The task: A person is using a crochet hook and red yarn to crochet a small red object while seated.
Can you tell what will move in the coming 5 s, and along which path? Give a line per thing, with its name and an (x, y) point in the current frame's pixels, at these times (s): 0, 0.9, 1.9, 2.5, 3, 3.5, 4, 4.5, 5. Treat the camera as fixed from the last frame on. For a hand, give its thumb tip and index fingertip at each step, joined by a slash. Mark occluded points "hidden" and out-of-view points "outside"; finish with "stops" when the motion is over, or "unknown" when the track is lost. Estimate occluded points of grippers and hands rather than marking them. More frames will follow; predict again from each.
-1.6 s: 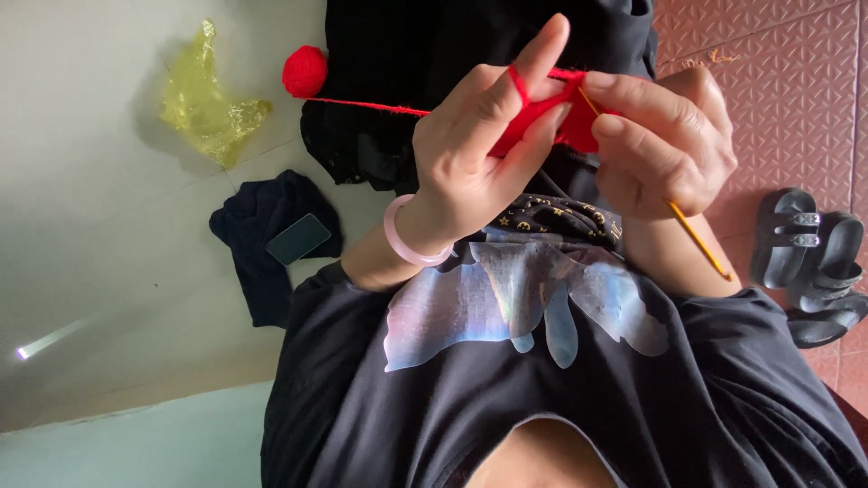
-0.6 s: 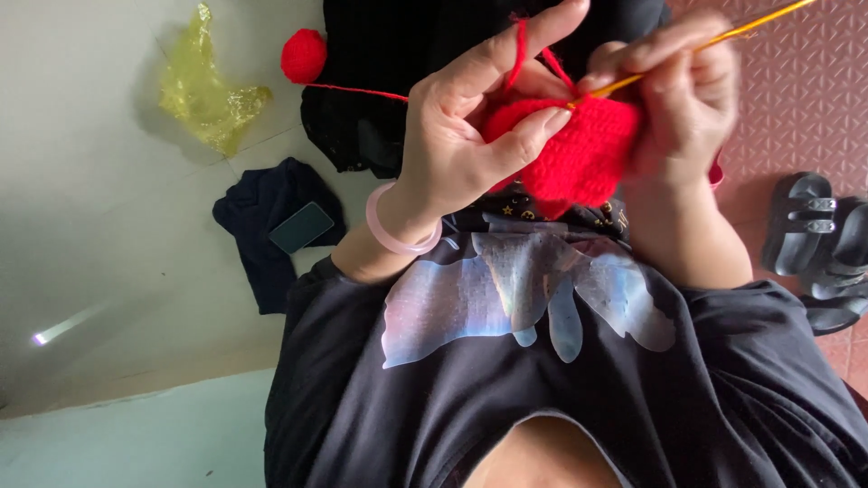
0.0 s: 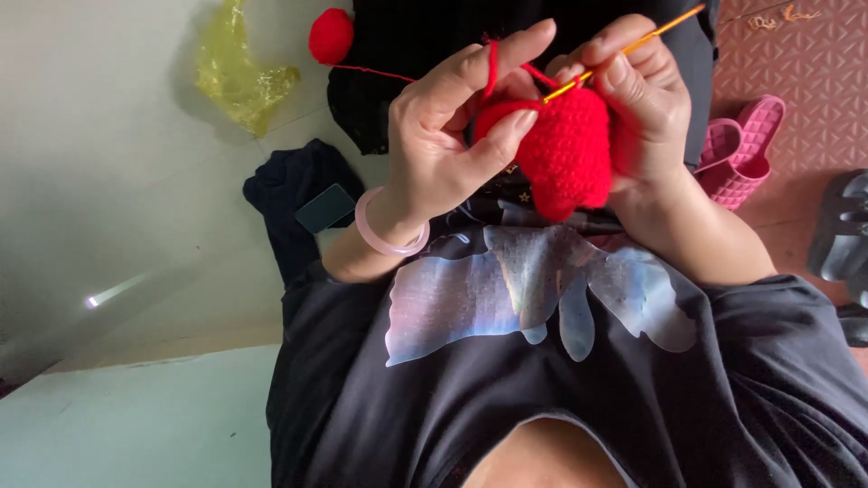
gold crochet hook: (624, 53) (669, 68) (634, 57) (601, 69) (601, 75) (625, 78) (642, 123) (660, 191) (669, 160)
red crocheted piece: (560, 149) (550, 167) (560, 163) (541, 170) (542, 177) (536, 176) (544, 161) (546, 126) (581, 148)
left hand: (535, 105)/(533, 42) (515, 135)/(515, 87) (534, 126)/(542, 66) (517, 140)/(513, 67) (512, 141)/(512, 69) (508, 139)/(504, 74) (505, 128)/(488, 92) (550, 102)/(513, 60) (579, 117)/(554, 1)
right hand: (607, 68)/(598, 58) (621, 94)/(607, 89) (632, 63)/(620, 66) (593, 74)/(581, 74) (595, 79)/(583, 79) (609, 87)/(599, 80) (607, 119)/(588, 117) (620, 131)/(605, 123) (653, 111)/(634, 113)

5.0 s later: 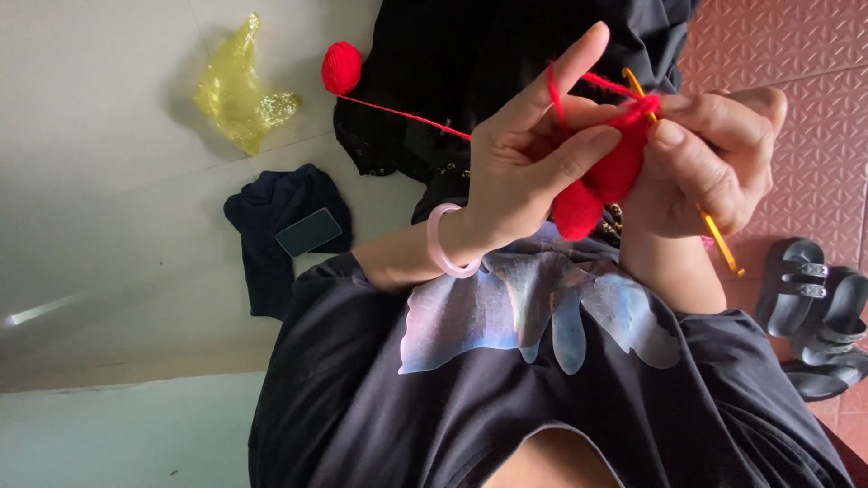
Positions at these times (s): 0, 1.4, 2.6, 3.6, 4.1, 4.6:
gold crochet hook: (684, 172) (699, 127) (690, 114) (658, 97) (704, 129) (738, 140)
red crocheted piece: (606, 163) (588, 156) (592, 152) (586, 164) (569, 155) (548, 175)
left hand: (604, 138)/(590, 44) (596, 133)/(581, 80) (529, 95)/(544, 34) (570, 97)/(531, 9) (579, 136)/(529, 15) (572, 159)/(582, 28)
right hand: (671, 133)/(657, 132) (650, 122)/(641, 116) (677, 107)/(670, 102) (661, 93)/(647, 82) (654, 119)/(644, 112) (673, 137)/(650, 135)

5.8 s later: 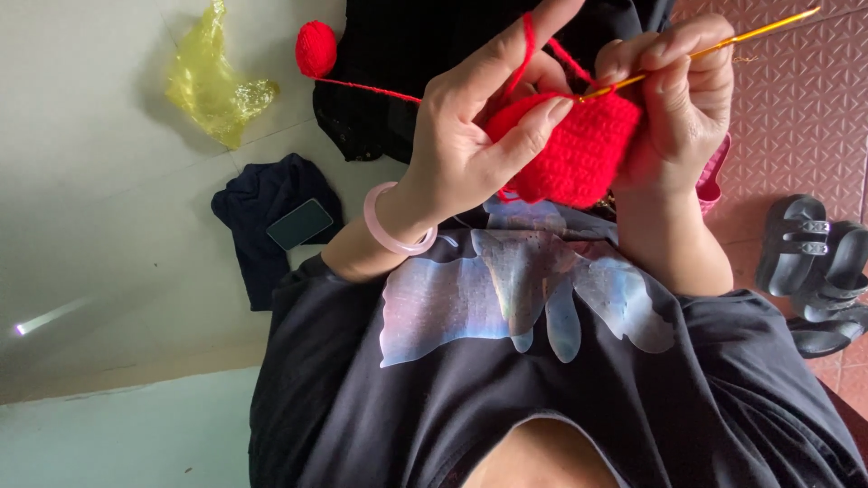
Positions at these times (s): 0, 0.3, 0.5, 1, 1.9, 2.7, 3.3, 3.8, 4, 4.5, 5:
gold crochet hook: (697, 54) (721, 57) (725, 59) (724, 90) (712, 132) (694, 76) (688, 81) (646, 52) (658, 55) (651, 61) (671, 89)
red crocheted piece: (570, 149) (558, 148) (555, 148) (564, 144) (564, 141) (577, 139) (584, 136) (572, 140) (571, 133) (567, 146) (557, 146)
left hand: (563, 102)/(538, 10) (556, 99)/(549, 19) (549, 100)/(554, 25) (542, 96)/(542, 33) (565, 87)/outside (563, 90)/(560, 34) (587, 82)/(592, 64) (564, 95)/(553, 21) (534, 87)/(546, 34) (581, 103)/(551, 2) (570, 118)/outside
right hand: (668, 65)/(662, 63) (679, 64)/(666, 66) (678, 67)/(663, 67) (662, 88)/(657, 82) (662, 106)/(652, 101) (666, 72)/(650, 70) (667, 54)/(650, 40) (643, 52)/(628, 42) (649, 51)/(631, 49) (639, 60)/(624, 58) (630, 89)/(617, 85)

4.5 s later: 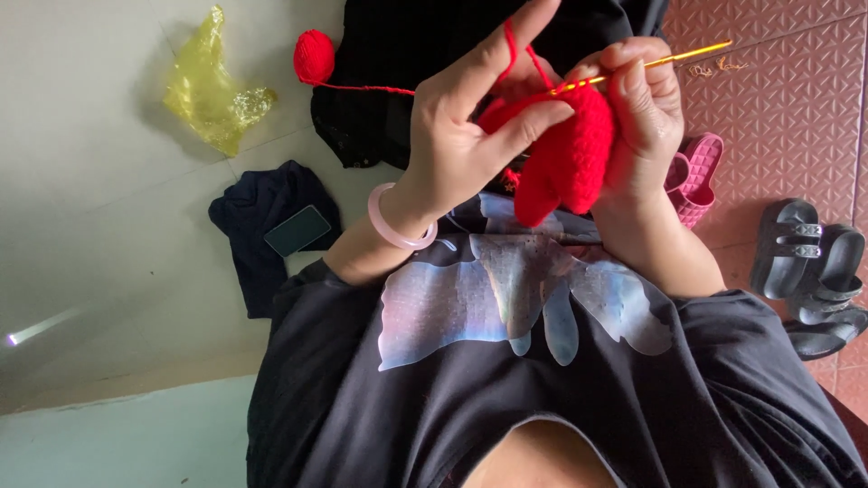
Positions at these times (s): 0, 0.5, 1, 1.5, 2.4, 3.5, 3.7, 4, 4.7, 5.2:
gold crochet hook: (640, 66) (659, 93) (704, 103) (708, 146) (694, 128) (652, 78) (640, 67) (640, 60) (680, 90) (676, 122)
red crocheted piece: (560, 149) (550, 149) (534, 164) (530, 169) (526, 166) (510, 156) (527, 137) (538, 140) (525, 157) (519, 159)
left hand: (572, 107)/(541, 10) (563, 122)/(538, 3) (549, 138)/(531, 23) (556, 145)/(565, 27) (542, 147)/(593, 60) (517, 145)/(568, 132) (542, 112)/(571, 84) (557, 110)/(559, 39) (549, 128)/(564, 58) (554, 126)/(583, 71)
right hand: (629, 66)/(614, 65) (620, 94)/(607, 90) (646, 100)/(640, 96) (638, 145)/(633, 140) (642, 131)/(629, 126) (639, 82)/(637, 87) (635, 68)/(631, 65) (640, 59)/(630, 63) (660, 76)/(655, 81) (653, 113)/(658, 112)

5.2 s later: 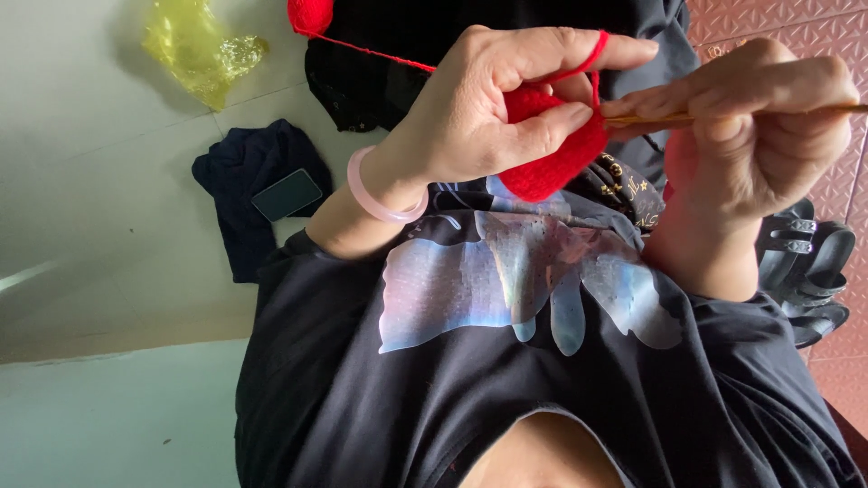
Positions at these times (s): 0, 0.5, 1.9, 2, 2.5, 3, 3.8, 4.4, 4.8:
gold crochet hook: (743, 115) (735, 147) (711, 70) (701, 65) (705, 58) (722, 55) (728, 117) (756, 157) (794, 85)
red crocheted piece: (553, 144) (546, 146) (579, 127) (578, 127) (587, 137) (587, 136) (590, 132) stops
left hand: (598, 109)/(642, 48) (612, 129)/(641, 61) (610, 99)/outside (617, 97)/outside (630, 98)/(646, 16) (609, 87)/(629, 7) (599, 72)/(599, 27) (599, 84)/(601, 27) (605, 87)/outside
right hand: (721, 103)/(721, 102) (715, 132)/(671, 148) (696, 74)/(683, 65) (693, 68)/(680, 60) (694, 65)/(677, 56) (706, 61)/(690, 55) (732, 98)/(685, 122) (715, 101)/(706, 105) (808, 82)/(794, 64)

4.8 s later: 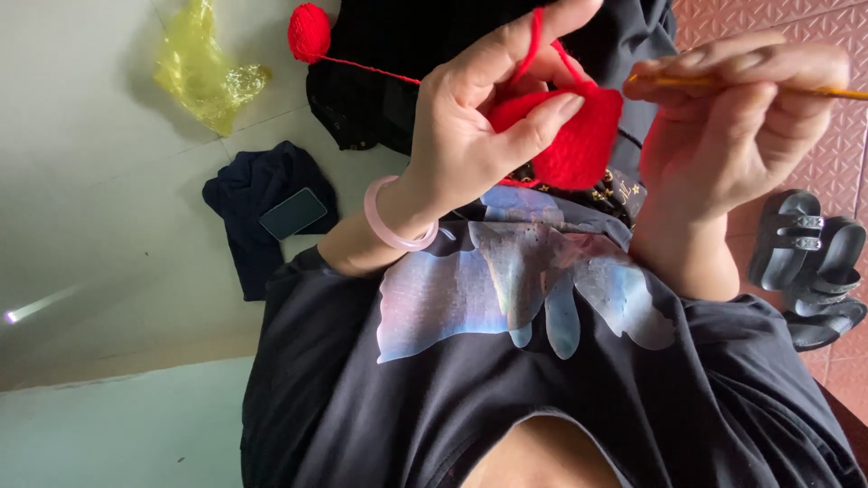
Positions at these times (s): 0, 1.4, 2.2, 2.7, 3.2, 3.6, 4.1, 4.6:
gold crochet hook: (753, 87) (729, 117) (736, 83) (705, 104) (668, 95) (699, 67) (726, 81) (714, 145)
red crocheted piece: (567, 137) (550, 144) (558, 140) (559, 147) (562, 153) (562, 154) (553, 153) (565, 139)
left hand: (576, 97)/(576, 12) (583, 104)/(580, 20) (597, 104)/(595, 14) (602, 126)/(569, 2) (594, 132)/(569, 9) (572, 118)/(559, 9) (561, 113)/(538, 16) (560, 87)/(555, 37)
right hand: (764, 83)/(752, 67) (680, 115)/(659, 105) (687, 83)/(670, 78) (655, 107)/(643, 104) (646, 103)/(632, 96) (674, 74)/(651, 72) (685, 80)/(668, 80) (644, 95)/(631, 109)

